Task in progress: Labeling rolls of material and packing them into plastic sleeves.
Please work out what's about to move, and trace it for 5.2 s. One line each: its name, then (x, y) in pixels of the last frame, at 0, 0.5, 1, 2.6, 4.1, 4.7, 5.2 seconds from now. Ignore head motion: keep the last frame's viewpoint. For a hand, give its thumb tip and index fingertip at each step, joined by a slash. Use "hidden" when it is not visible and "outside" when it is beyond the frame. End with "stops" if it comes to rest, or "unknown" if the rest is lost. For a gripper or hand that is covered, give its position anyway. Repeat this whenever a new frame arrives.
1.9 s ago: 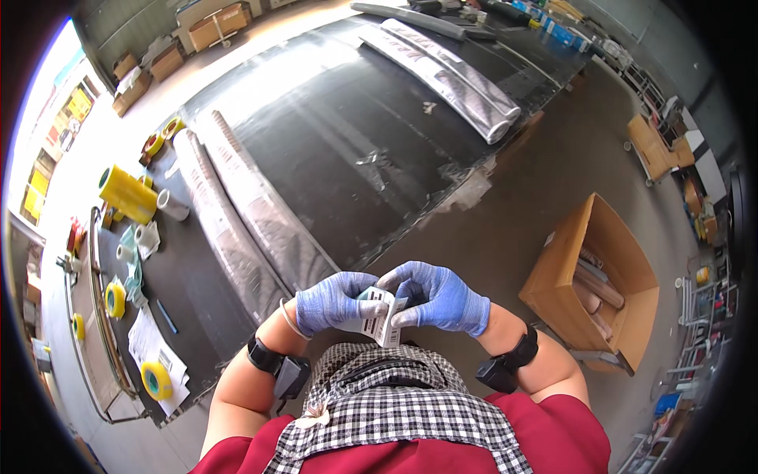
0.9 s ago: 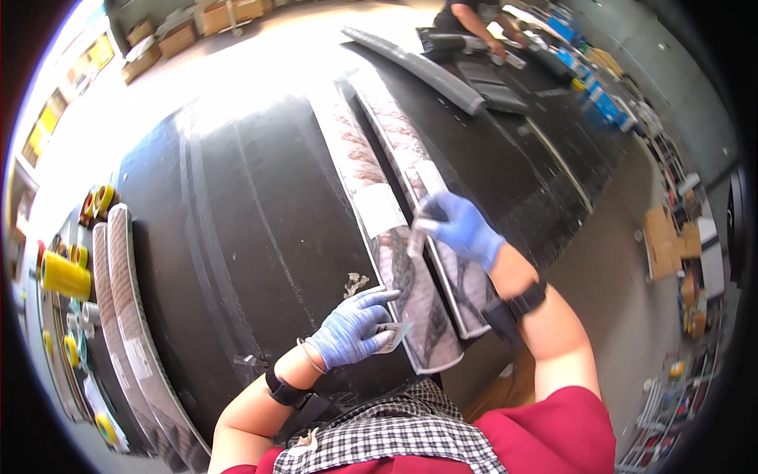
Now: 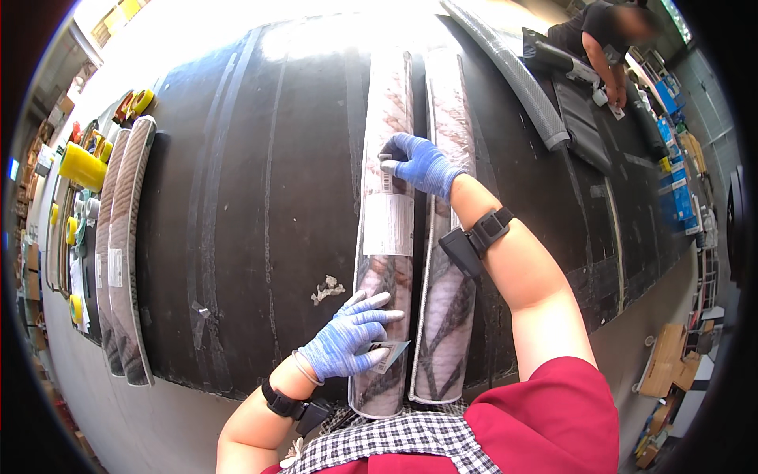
label backing sheet: (390, 355) (388, 354) (358, 305) (438, 335) (526, 402) hidden hidden
small barcode sticker: (384, 359) (382, 357) (365, 300) (461, 174) hidden hidden hidden
left hand: (384, 351)/(379, 345) (382, 349)/(378, 343) (357, 298)/(359, 277) (434, 353)/(427, 340) (530, 406)/(527, 398) (561, 319)/(560, 321) (627, 298)/(623, 297)
right hand: (382, 166)/(382, 156) (383, 152)/(392, 122) (379, 309)/(377, 293) (457, 187)/(464, 167) (522, 414)/(518, 406) (584, 406)/(581, 403) (611, 389)/(608, 387)

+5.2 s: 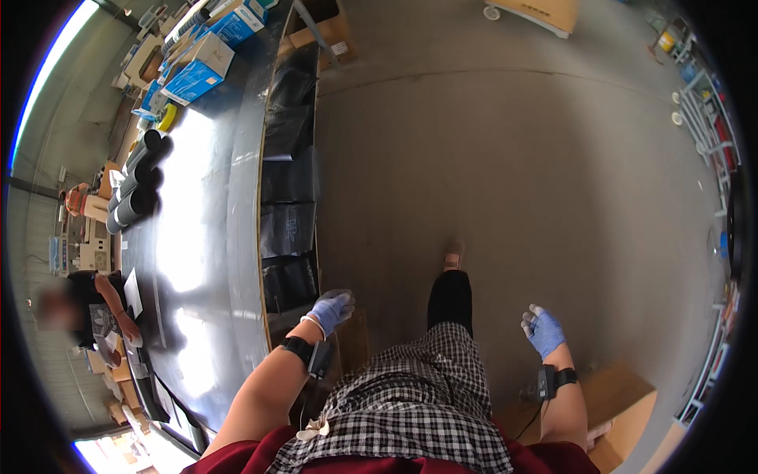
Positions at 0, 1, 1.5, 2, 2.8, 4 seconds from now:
grey plastic sleeve: (288, 228) (311, 168) (313, 170) (308, 166) (313, 147) (309, 146)
left hand: (345, 295)/(347, 292) (317, 173)/(306, 162) (297, 173)/(295, 173) (317, 166)/(315, 154) (309, 156)/(301, 153) (320, 165)/(313, 163)
right hand: (536, 307)/(531, 306) (417, 175)/(418, 176) (391, 164)/(392, 165) (381, 168)/(383, 172) (309, 163)/(311, 167) (320, 155)/(315, 161)

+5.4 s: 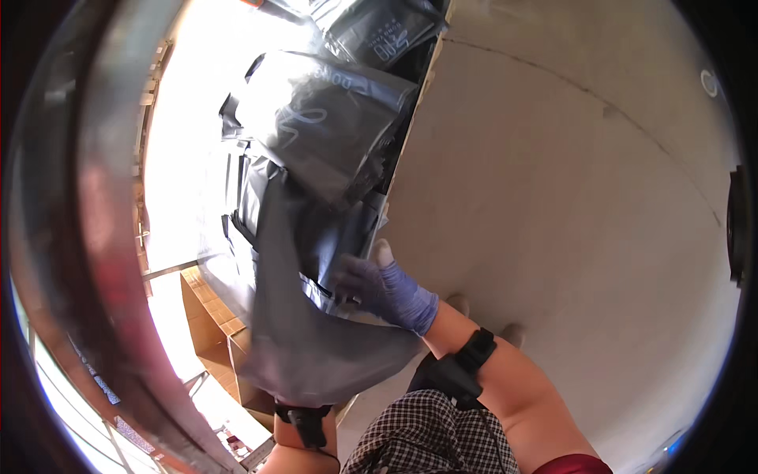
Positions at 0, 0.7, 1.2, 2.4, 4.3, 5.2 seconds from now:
grey plastic sleeve: (302, 332) (364, 378) (348, 352) hidden outside outside
left hand: (350, 347)/(341, 328) (367, 258)/(351, 233) (338, 222)/(315, 213) outside outside outside
right hand: (366, 246)/(333, 263) (357, 387)/(319, 371) (443, 403)/(428, 403) unknown

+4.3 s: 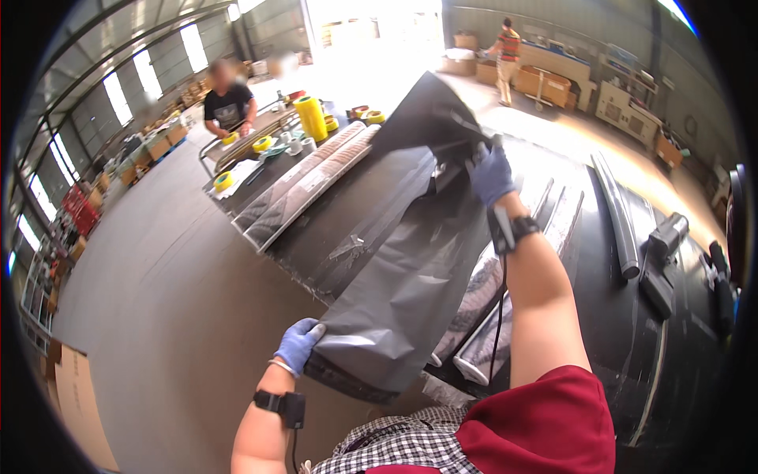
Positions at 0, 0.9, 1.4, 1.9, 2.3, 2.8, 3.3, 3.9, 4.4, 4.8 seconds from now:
rolled pink mat in clear wrap: (317, 181) (317, 181) (317, 181) (320, 181) (337, 204) (344, 294) (385, 369) (326, 335) (346, 349) (370, 347)
grey plastic sleeve: (409, 255) (415, 202) (419, 201) (415, 185) (413, 195) (413, 195) (410, 204) (400, 198) (401, 192) (395, 184)
left hand: (325, 328)/(326, 329) (316, 271)/(315, 273) (332, 253)/(333, 252) (295, 230)/(291, 196) (304, 231)/(303, 213) (326, 251)/(340, 263) (372, 260)/(377, 253) (366, 238)/(374, 243) (355, 240)/(356, 220) (358, 245)/(363, 233)
right hand: (481, 141)/(478, 136) (459, 161)/(470, 153) (409, 215)/(425, 199) (380, 237)/(400, 219) (309, 219)/(341, 221) (298, 314)/(319, 311) (268, 389)/(330, 389) (257, 382)/(305, 374) (265, 371)/(316, 369) (296, 343)/(349, 341)

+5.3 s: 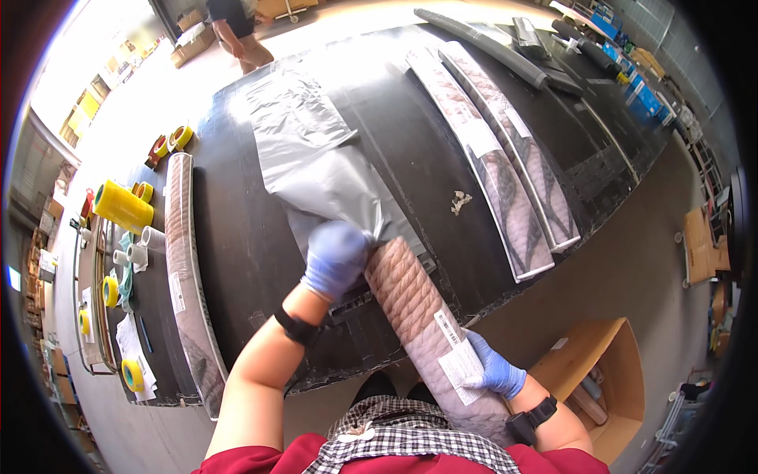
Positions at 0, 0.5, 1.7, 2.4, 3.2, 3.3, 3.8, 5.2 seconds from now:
rolled pink mat in clear wrap: (429, 332) (431, 307) (426, 288) stops
rolled pink mat in clear wrap: (185, 290) (185, 290) (266, 270) hidden hidden hidden (357, 360) (382, 323)
grey plastic sleeve: (320, 166) (321, 165) (282, 166) (282, 166) (269, 158) (268, 160) (259, 154) (259, 145)
left hand: (353, 244)/(359, 232) (341, 261)/(334, 248) (290, 356)/(259, 315) (333, 310)/(336, 299) (284, 245)/(281, 239) (283, 249)/(281, 241) (287, 246)/(288, 233) (295, 217)/(292, 216)
right hand: (465, 387)/(451, 331) (454, 340)/(446, 289) (264, 330)/(274, 256) unknown

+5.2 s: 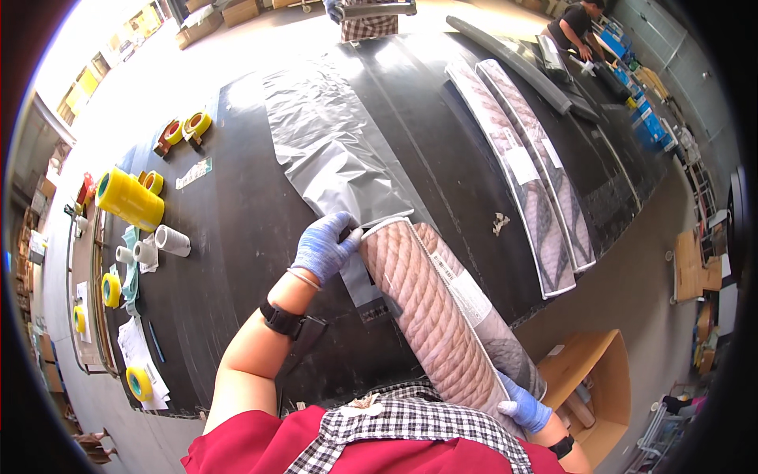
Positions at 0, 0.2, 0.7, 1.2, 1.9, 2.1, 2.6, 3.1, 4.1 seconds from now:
rolled pink mat in clear wrap: (444, 338) (431, 345) (418, 346) (419, 340) (421, 353) (422, 356) (432, 356) (439, 361) hidden
left hand: (357, 232)/(353, 230) (346, 244)/(344, 241) (347, 241)/(348, 238) (356, 238)/(348, 234) (354, 235)/(346, 226) (372, 243)/(361, 235) (355, 243)/(353, 228) (368, 259)/(363, 225) (334, 262)/(334, 252)
right hand: (504, 403)/(485, 369) (490, 399)/(467, 374) (482, 398)/(455, 376) (462, 416)/(453, 369) (476, 403)/(452, 379) (474, 406)/(456, 379) (481, 415)/(463, 383) (493, 427)/(465, 393) unknown

